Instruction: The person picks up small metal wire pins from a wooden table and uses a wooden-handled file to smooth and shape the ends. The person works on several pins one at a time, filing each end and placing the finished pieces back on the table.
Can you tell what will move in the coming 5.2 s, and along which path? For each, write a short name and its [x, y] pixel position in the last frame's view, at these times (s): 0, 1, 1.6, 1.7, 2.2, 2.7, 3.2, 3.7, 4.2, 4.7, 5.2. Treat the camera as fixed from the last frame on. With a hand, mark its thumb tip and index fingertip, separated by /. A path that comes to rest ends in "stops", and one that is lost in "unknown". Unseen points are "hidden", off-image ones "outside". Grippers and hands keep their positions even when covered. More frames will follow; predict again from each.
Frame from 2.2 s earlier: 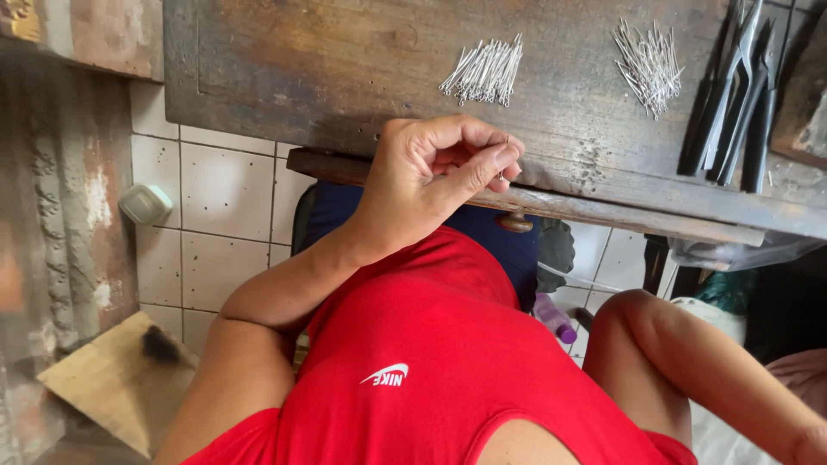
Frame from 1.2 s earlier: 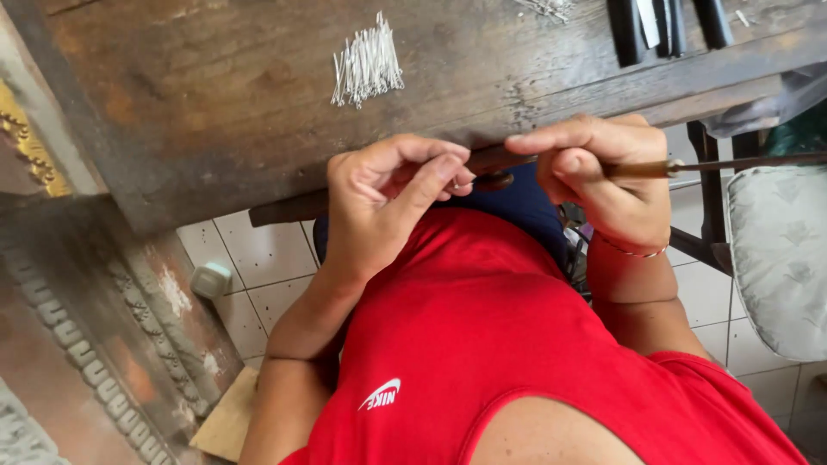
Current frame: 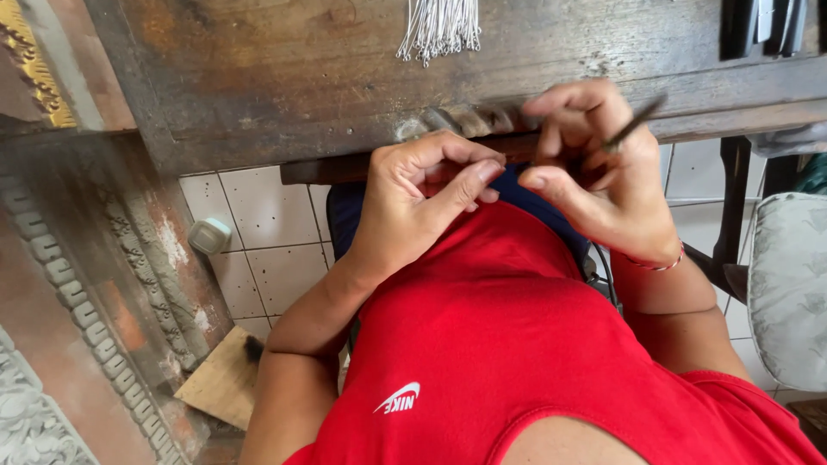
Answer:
wooden-handled metal file: [605, 150] [505, 206] [505, 200] [511, 191] [505, 197] [504, 188] [510, 145] [479, 143] [483, 193] [478, 200] [489, 174]
small bunch of silver wire pins: [498, 165] [450, 190] [452, 186] [456, 184] [465, 181] [464, 183] [474, 192] [436, 177] [436, 177] [434, 182] [410, 151]
left hand: [493, 170]/[497, 168] [446, 200]/[448, 198] [447, 190]/[447, 193] [451, 190]/[453, 189] [461, 184]/[461, 186] [461, 188]/[461, 185] [474, 206]/[463, 199] [433, 183]/[437, 185] [429, 184]/[431, 185] [426, 186]/[430, 189] [407, 160]/[415, 158]
right hand: [528, 169]/[539, 118] [521, 234]/[497, 193] [507, 243]/[502, 185] [521, 232]/[518, 177] [521, 219]/[498, 185] [516, 212]/[501, 169] [484, 187]/[489, 186] [465, 193]/[469, 142] [497, 221]/[472, 177] [488, 224]/[464, 184] [501, 199]/[486, 164]

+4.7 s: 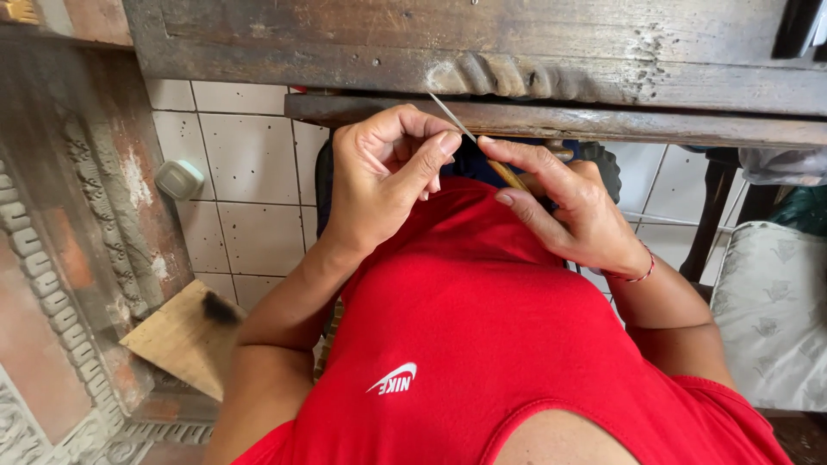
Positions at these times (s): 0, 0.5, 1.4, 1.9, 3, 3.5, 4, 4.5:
wooden-handled metal file: [498, 167] [511, 142] [470, 107] [478, 122] [511, 95] [490, 141] [461, 94] [448, 94]
small bunch of silver wire pins: [460, 134] [438, 98] [440, 91] [442, 93] [443, 98] [432, 97] stops
left hand: [452, 136]/[454, 142] [434, 106]/[440, 108] [435, 100]/[441, 106] [437, 101]/[442, 108] [437, 111]/[446, 114] [428, 106]/[437, 112] stops
right hand: [502, 195]/[487, 146] [518, 172]/[511, 130] [495, 138]/[476, 103] [508, 148]/[478, 122] [487, 142]/[511, 78] [504, 172]/[495, 141] [485, 134]/[467, 100] [481, 136]/[461, 105]

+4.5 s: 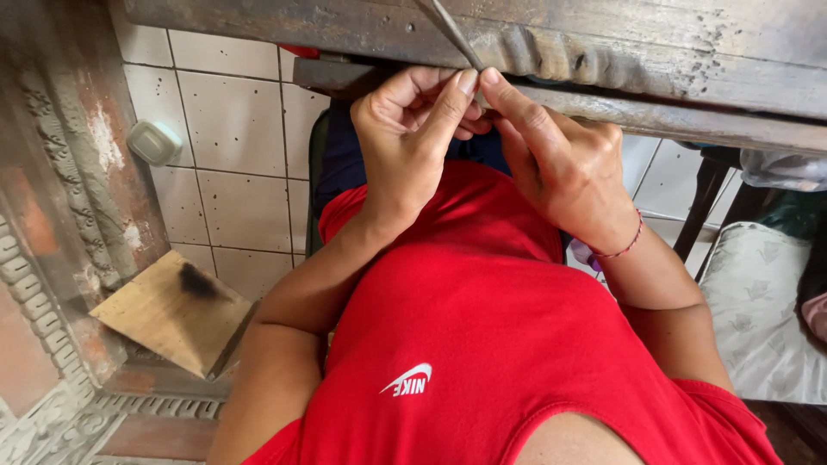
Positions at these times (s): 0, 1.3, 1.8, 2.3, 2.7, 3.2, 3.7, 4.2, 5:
wooden-handled metal file: [481, 70] [515, 107] [504, 82] [494, 44] [819, 31] outside outside outside outside
small bunch of silver wire pins: [473, 70] hidden hidden hidden outside hidden hidden hidden hidden
left hand: [469, 79]/[475, 85] [491, 77]/[486, 70] [486, 65]/[484, 74] [488, 67]/[491, 65] outside outside outside outside outside
right hand: [511, 119]/[496, 82] [536, 146]/[523, 108] [538, 130]/[514, 88] [534, 110]/[518, 57] [755, 50]/[806, 3] outside outside outside/[763, 17] [705, 67]/[780, 26]

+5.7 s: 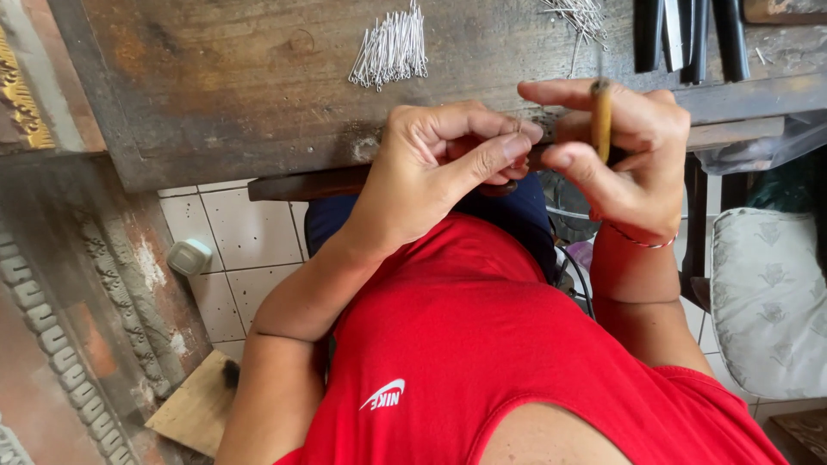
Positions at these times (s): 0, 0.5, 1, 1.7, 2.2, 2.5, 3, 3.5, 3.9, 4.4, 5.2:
wooden-handled metal file: [601, 98] [584, 78] [551, 117] [501, 163] [494, 162] [532, 127] [512, 113] [501, 114] [485, 119] [445, 186] [425, 183]
small bunch of silver wire pins: [521, 133] [515, 139] [486, 136] [450, 143] [448, 151] [467, 164] [466, 162] [454, 165] [445, 173] [371, 178] [371, 167]
left hand: [519, 149]/[529, 139] [514, 155]/[514, 153] [480, 149]/[481, 151] [445, 145]/[444, 154] [444, 155]/[443, 166] [458, 177]/[458, 174] [456, 177]/[454, 176] [448, 178]/[444, 180] [438, 184]/[435, 188] [369, 189]/[377, 186] [370, 174]/[378, 179]
right hand: [540, 145]/[531, 98] [521, 130]/[530, 137] [518, 168]/[533, 108] [511, 190]/[493, 146] [503, 186]/[493, 136] [485, 160]/[488, 156] [474, 158]/[481, 159] [464, 159]/[470, 166] [456, 166]/[462, 174] [447, 219]/[449, 171] [455, 201]/[426, 185]

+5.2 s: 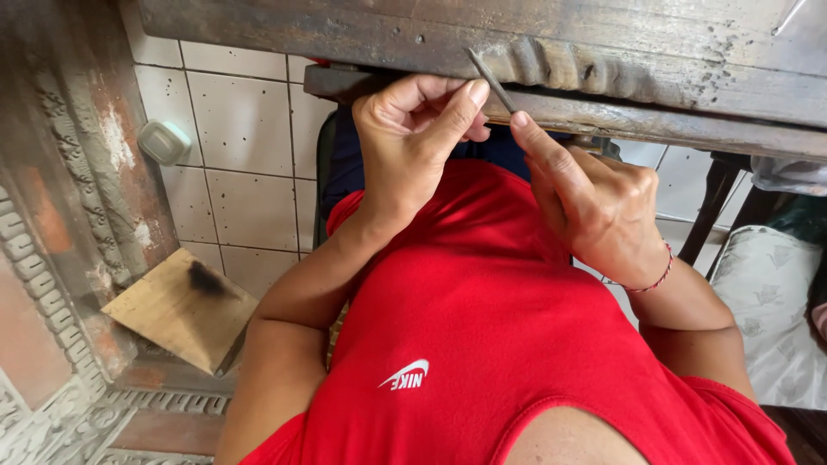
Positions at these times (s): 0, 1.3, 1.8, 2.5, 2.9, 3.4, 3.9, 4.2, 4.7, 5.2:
wooden-handled metal file: [517, 119] [571, 179] [570, 83] [537, 150] [537, 147] [539, 145] [549, 123] [530, 130] [527, 131] [522, 119]
small bunch of silver wire pins: [482, 80] [519, 206] [516, 139] [505, 120] [500, 121] [503, 122] [480, 82] [479, 78] stops
left hand: [480, 90]/[481, 99] [510, 209]/[513, 212] [517, 150]/[510, 147] [497, 124]/[498, 129] [492, 125]/[493, 134] [495, 127]/[495, 139] [476, 91]/[480, 100] [480, 90]/[479, 101] stops
right hand: [541, 150]/[523, 122] [536, 208]/[525, 194] [522, 129]/[535, 140] [544, 177]/[537, 136] [550, 172]/[539, 126] [539, 175]/[531, 128] [552, 153]/[555, 109] [531, 164]/[533, 124] [542, 164]/[533, 131] [538, 156]/[528, 120]

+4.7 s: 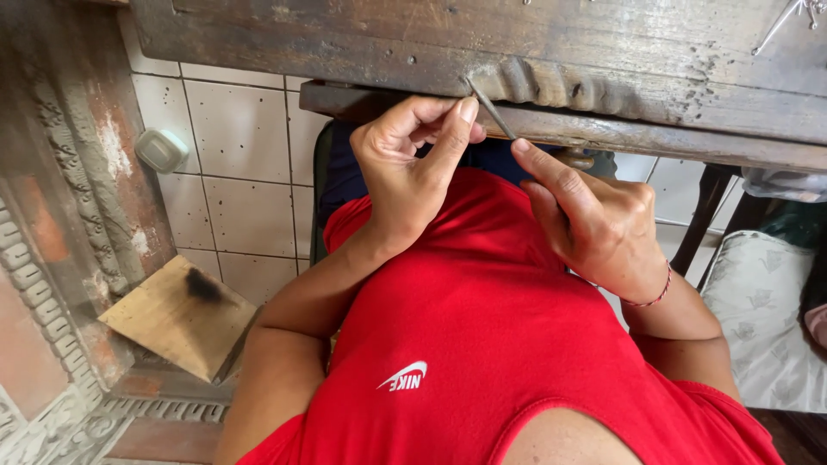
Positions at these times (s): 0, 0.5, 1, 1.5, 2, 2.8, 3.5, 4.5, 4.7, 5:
wooden-handled metal file: [519, 146] [514, 135] [510, 106] [503, 118] [517, 141] [494, 107] [565, 158] [521, 158] [535, 135] [521, 140]
small bunch of silver wire pins: [472, 94] [474, 95] [475, 94] [474, 95] [475, 96] [476, 94] [510, 196] [480, 128] [475, 99] [475, 97]
left hand: [469, 106]/[472, 120] [473, 106]/[474, 123] [471, 105]/[475, 119] [472, 107]/[474, 124] [474, 105]/[473, 121] [475, 109]/[476, 116] [501, 196]/[511, 198] [478, 132]/[473, 144] [476, 115]/[472, 120] [476, 111]/[470, 118]
right hand: [535, 177]/[525, 147] [531, 170]/[520, 136] [523, 148]/[517, 107] [513, 155]/[509, 108] [536, 179]/[525, 144] [514, 154]/[512, 98] [520, 188]/[515, 185] [529, 190]/[514, 144] [536, 179]/[537, 131] [532, 179]/[529, 146]

